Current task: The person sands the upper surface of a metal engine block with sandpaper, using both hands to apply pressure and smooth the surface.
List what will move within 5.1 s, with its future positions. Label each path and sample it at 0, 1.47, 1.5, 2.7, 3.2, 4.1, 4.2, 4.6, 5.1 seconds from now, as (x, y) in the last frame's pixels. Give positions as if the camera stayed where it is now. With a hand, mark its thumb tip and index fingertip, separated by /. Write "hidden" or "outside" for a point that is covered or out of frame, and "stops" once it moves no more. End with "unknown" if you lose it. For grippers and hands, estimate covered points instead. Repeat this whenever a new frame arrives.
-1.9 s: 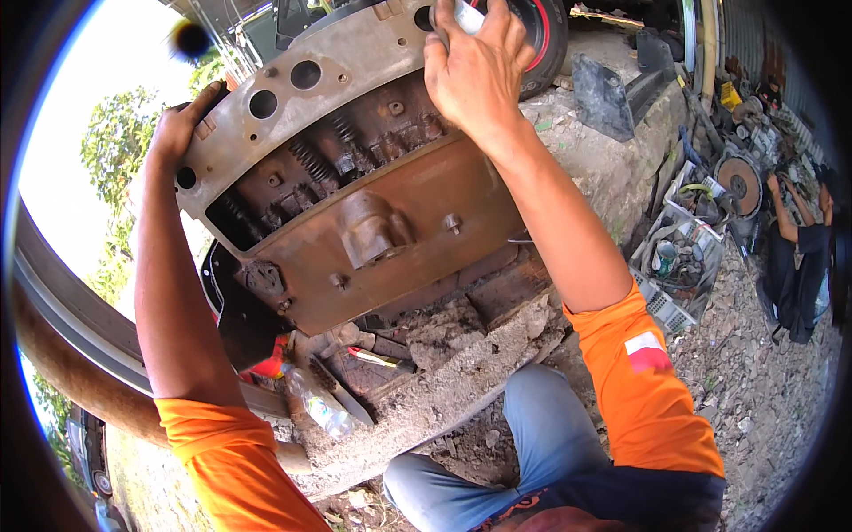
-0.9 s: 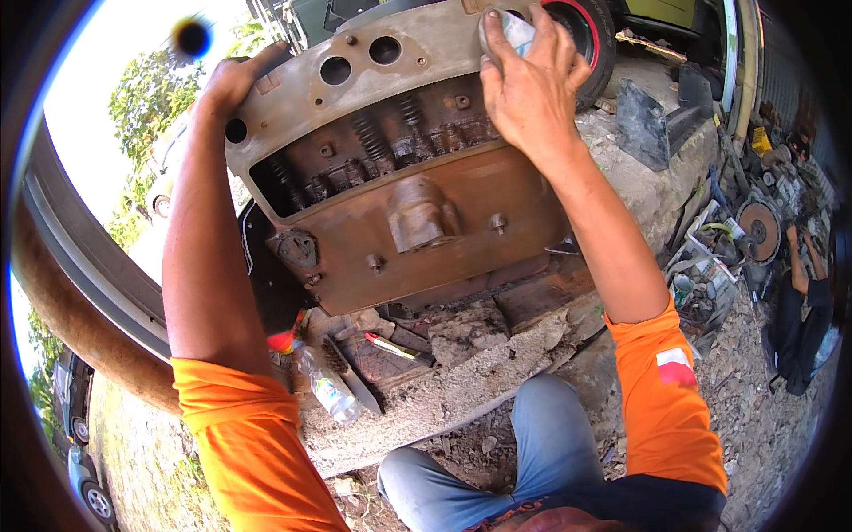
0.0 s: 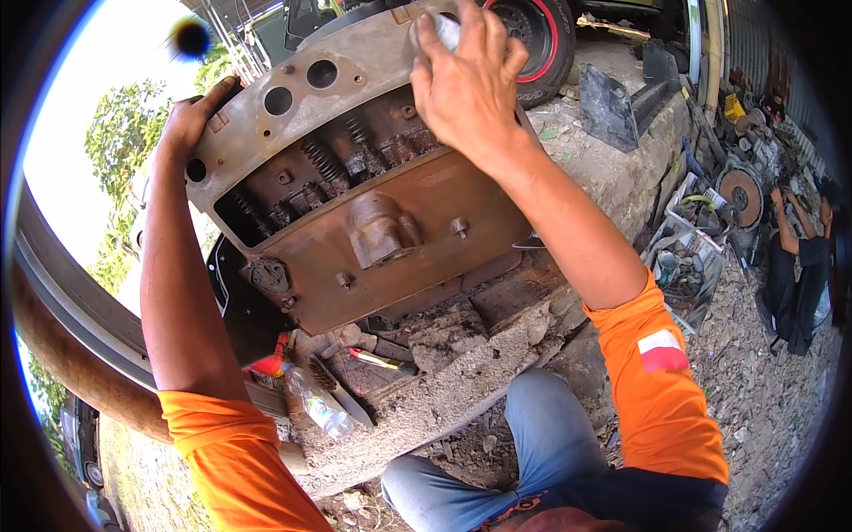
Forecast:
folded pale blue-grey sandpaper: (442, 33) (482, 6) (489, 4) (485, 1) (480, 27) (475, 8) (465, 21) (476, 4) (457, 19)
right hand: (416, 65)/(433, 16) (445, 29)/outside (454, 22)/outside (450, 24)/outside (446, 53)/(471, 17) (438, 41)/outside (434, 48)/(453, 5) (434, 31)/outside (429, 46)/(442, 3)

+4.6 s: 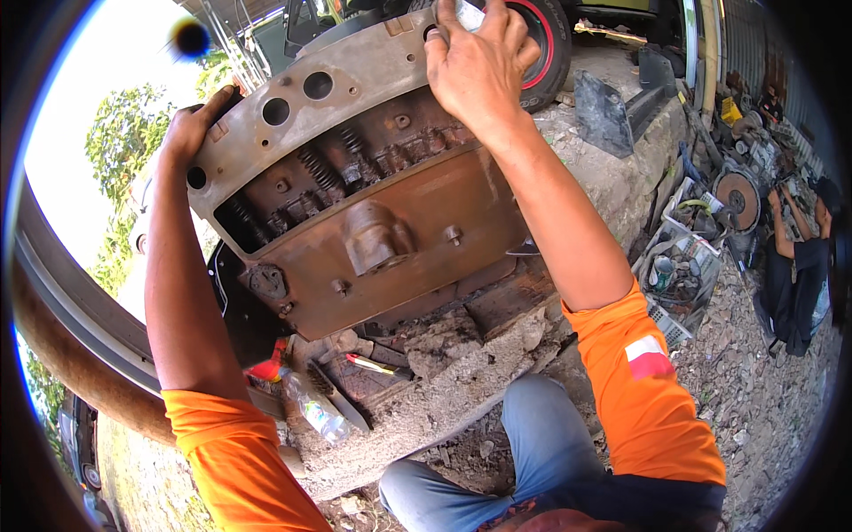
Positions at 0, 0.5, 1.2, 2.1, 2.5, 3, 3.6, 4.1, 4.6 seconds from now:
folded pale blue-grey sandpaper: (467, 15) (449, 30) (440, 33) (438, 46) (441, 43) (373, 85) (383, 81) (387, 36) (377, 82)
left hand: (229, 92)/(218, 116) (230, 90)/(219, 115) (230, 94)/(220, 113) (232, 91)/(221, 115) (235, 89)/(226, 112) (237, 91)/(230, 103) (240, 86)/(230, 110) (239, 88)/(226, 112) (237, 89)/(223, 113)
right hand: (427, 42)/(442, 1) (422, 57)/(435, 14) (422, 58)/(432, 14) (416, 76)/(411, 37) (417, 76)/(408, 35) (368, 125)/(347, 78) (381, 118)/(358, 73) (374, 80)/(353, 26) (382, 116)/(351, 78)

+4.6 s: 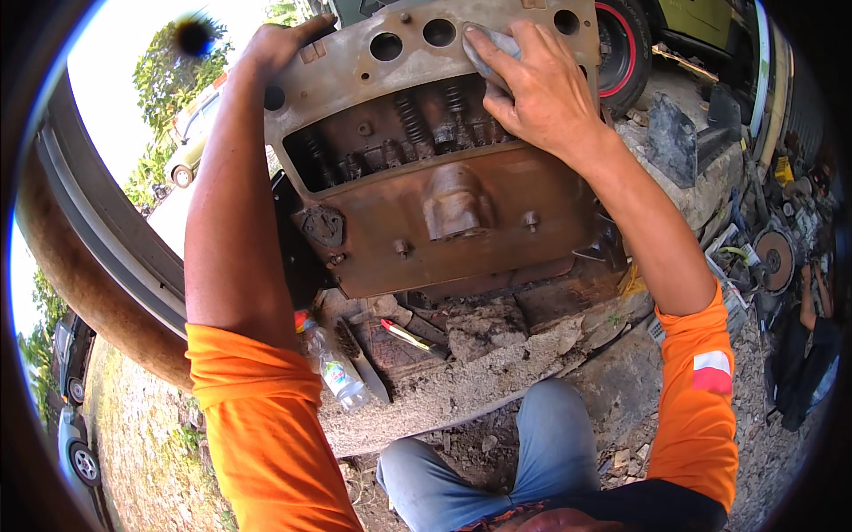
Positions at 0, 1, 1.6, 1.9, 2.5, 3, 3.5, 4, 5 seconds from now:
folded pale blue-grey sandpaper: (497, 48) (490, 37) (479, 26) (482, 33) (484, 33) (494, 44) (490, 61) (478, 64) (439, 51)
left hand: (330, 22)/(305, 45) (318, 24)/(308, 39) (321, 21)/(309, 39) (320, 21)/(310, 38) (315, 24)/(308, 35) (320, 22)/(306, 38) (314, 24)/(313, 29) (313, 26)/(309, 30) (317, 18)/(302, 38)
right hand: (492, 83)/(474, 36) (496, 71)/(473, 25) (488, 61)/(469, 18) (490, 67)/(472, 23) (493, 70)/(475, 28) (496, 77)/(475, 32) (490, 86)/(476, 44) (481, 97)/(451, 52) (440, 82)/(417, 32)

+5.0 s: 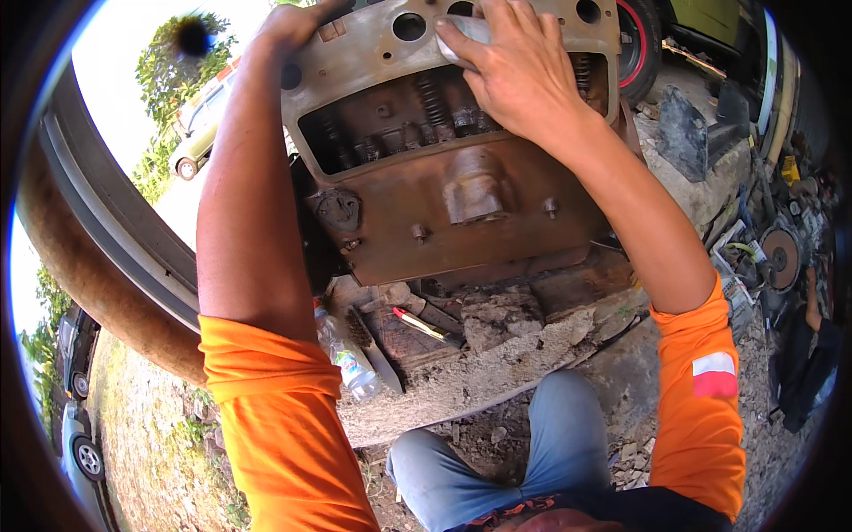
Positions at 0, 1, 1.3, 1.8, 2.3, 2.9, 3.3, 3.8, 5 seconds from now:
folded pale blue-grey sandpaper: (466, 35) (475, 16) (484, 12) (481, 14) (508, 27) (504, 54) (498, 65) (505, 71) (498, 66)
left hand: (337, 1)/(320, 22) outside/(325, 27) outside/(325, 28) (334, 3)/(327, 12) (336, 5)/(321, 23) (334, 6)/(331, 11) (340, 1)/(335, 9) (343, 3)/(332, 15) (343, 3)/(320, 20)
right hand: (466, 66)/(444, 15) (472, 43)/outside (471, 36)/outside (461, 44)/(456, 1) (494, 49)/(488, 7) (503, 82)/(476, 40) (494, 82)/(491, 41) (493, 100)/(494, 57) (485, 90)/(488, 44)

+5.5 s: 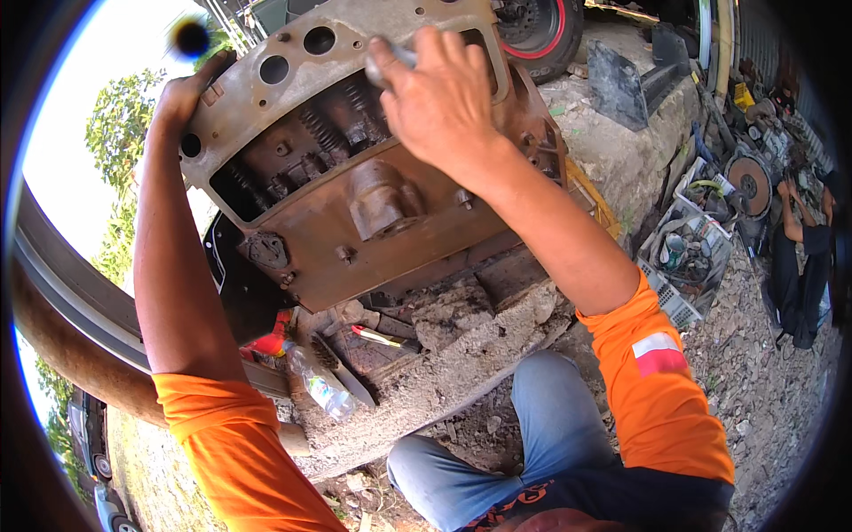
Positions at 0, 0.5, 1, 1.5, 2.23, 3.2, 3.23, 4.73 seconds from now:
folded pale blue-grey sandpaper: (394, 60) (468, 24) (438, 38) (401, 55) hidden hidden hidden hidden
right hand: (389, 91)/(384, 44) (449, 53)/(459, 11) (418, 72)/(417, 28) (396, 92)/(377, 54) (394, 34)/(385, 20) (381, 34)/(385, 28) (381, 37)/(384, 30) (387, 52)/(391, 37)

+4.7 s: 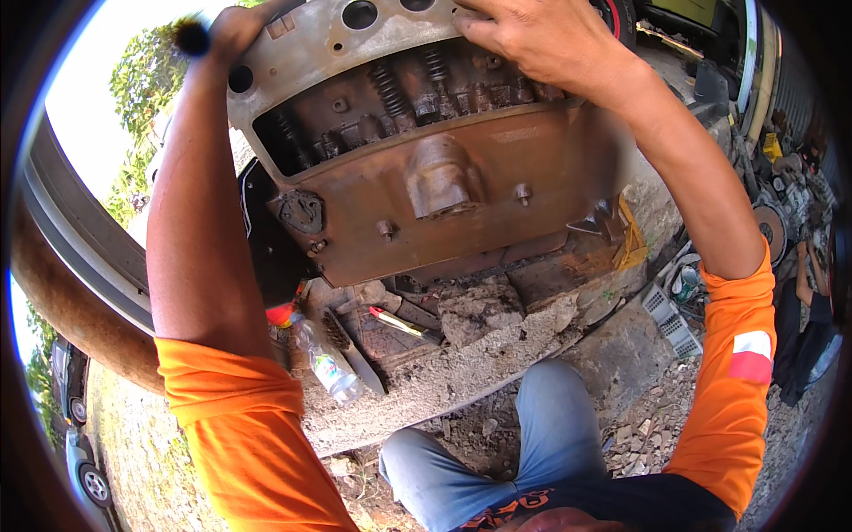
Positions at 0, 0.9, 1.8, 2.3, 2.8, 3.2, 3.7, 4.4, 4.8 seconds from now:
folded pale blue-grey sandpaper: hidden hidden (497, 17) (498, 41) (421, 51) (397, 52) (414, 53) (383, 53) (375, 59)
left hand: outside/(277, 16) outside/(278, 12) outside/(274, 22) outside/(274, 17) outside/(271, 17) outside/(280, 19) outside/(267, 17) outside/(259, 16) outside/(272, 17)
right hand: (489, 27)/(493, 14) (499, 32)/(481, 15) (510, 49)/(480, 9) (503, 60)/(463, 29) (443, 63)/(399, 41) (425, 62)/(381, 45) (426, 67)/(382, 50) (393, 68)/(352, 51) (394, 73)/(352, 58)

